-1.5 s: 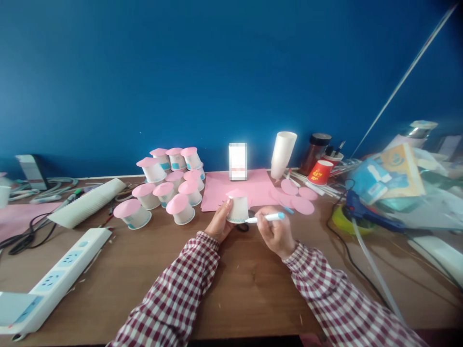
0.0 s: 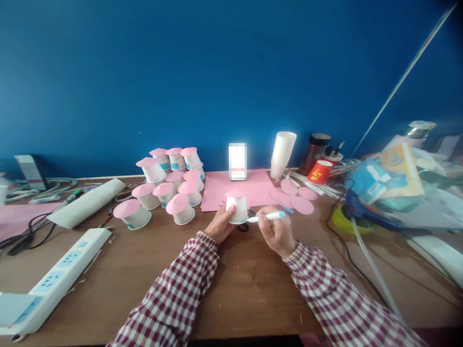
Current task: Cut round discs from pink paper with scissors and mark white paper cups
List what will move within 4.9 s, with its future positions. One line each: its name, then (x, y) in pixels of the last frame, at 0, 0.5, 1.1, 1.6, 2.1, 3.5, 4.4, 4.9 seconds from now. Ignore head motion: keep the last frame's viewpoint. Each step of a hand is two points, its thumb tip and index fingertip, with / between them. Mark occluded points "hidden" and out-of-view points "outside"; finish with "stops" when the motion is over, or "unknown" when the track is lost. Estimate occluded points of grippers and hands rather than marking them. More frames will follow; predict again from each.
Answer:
white paper cup with pink disc top: (237, 207) (237, 208) (238, 208) (238, 207) (238, 207) (228, 245) (153, 224) (155, 224)
white marker with blue end: (266, 217) (267, 216) (267, 215) (268, 215) (268, 214) (260, 202) (255, 207) (254, 208)
left hand: (235, 204)/(243, 202) (236, 204)/(242, 201) (233, 202)/(243, 202) (233, 201)/(244, 202) (232, 200)/(245, 201) (232, 258)/(221, 231) (161, 229)/(148, 226) (146, 240)/(132, 228)
right hand: (261, 215)/(258, 219) (263, 214)/(259, 217) (263, 214)/(259, 218) (263, 214)/(259, 217) (263, 212)/(260, 217) (261, 210)/(263, 197) (256, 213)/(254, 203) (255, 214)/(253, 204)

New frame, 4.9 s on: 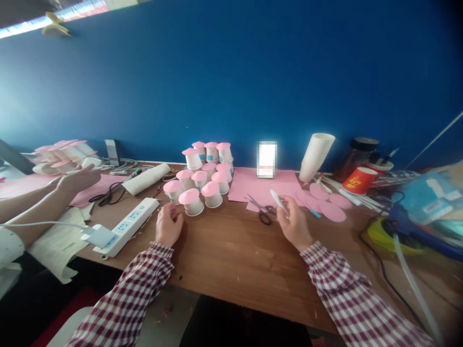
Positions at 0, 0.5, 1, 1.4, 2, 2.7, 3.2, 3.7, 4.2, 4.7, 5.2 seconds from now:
white marker with blue end: (279, 202) (278, 203) (278, 202) (277, 203) (286, 196) (290, 192) (287, 198) (285, 199) (285, 200) (289, 196) (287, 192)
white paper cup with pink disc top: (174, 191) (175, 188) (170, 188) (152, 187) (254, 196) (266, 197) stops
left hand: (184, 213)/(175, 202) (182, 200)/(167, 191) (179, 194)/(161, 189) (156, 192)/(149, 185) (250, 199)/(254, 191) (263, 199)/(265, 191) (263, 198)/(266, 190) (262, 197)/(266, 191) (260, 194)/(265, 190) stops
right hand: (280, 207)/(279, 198) (278, 208)/(277, 199) (278, 208)/(277, 199) (277, 209)/(277, 199) (286, 200)/(284, 195) (290, 197)/(290, 193) (282, 199)/(279, 198) (279, 201)/(277, 200) (278, 202)/(276, 199) (293, 198)/(283, 200) (288, 198)/(285, 191)

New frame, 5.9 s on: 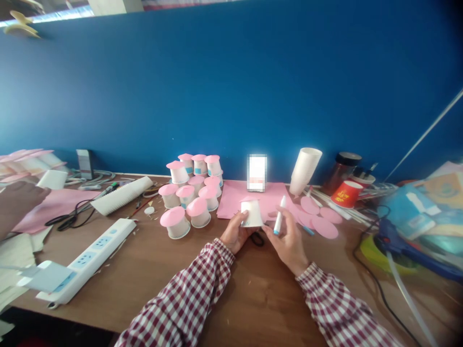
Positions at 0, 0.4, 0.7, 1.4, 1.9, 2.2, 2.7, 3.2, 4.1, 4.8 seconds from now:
white marker with blue end: (279, 216) (280, 218) (282, 218) (282, 230) stops
right hand: (266, 227)/(275, 209) (271, 223)/(275, 211) (276, 222)/(276, 210) (281, 230)/(273, 227) stops

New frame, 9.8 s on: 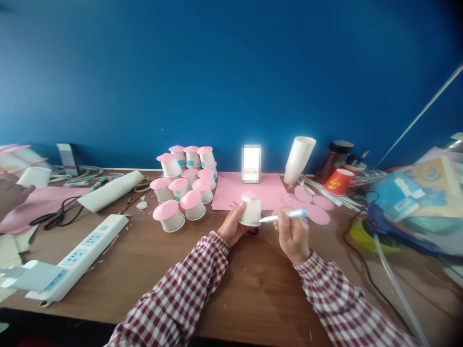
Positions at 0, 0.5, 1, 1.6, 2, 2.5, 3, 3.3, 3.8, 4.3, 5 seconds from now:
white marker with blue end: (283, 216) (283, 216) (282, 216) (283, 216) (282, 217) (282, 216) (282, 216) (283, 216) (283, 216) (285, 215) (283, 205)
right hand: (280, 214)/(273, 216) (281, 214)/(274, 215) (280, 214)/(273, 217) (280, 214)/(273, 217) (280, 214)/(274, 217) (280, 214)/(274, 217) (280, 213)/(274, 216) (282, 213)/(275, 216) (282, 213)/(274, 216) (283, 212)/(275, 215) (274, 208)/(276, 198)

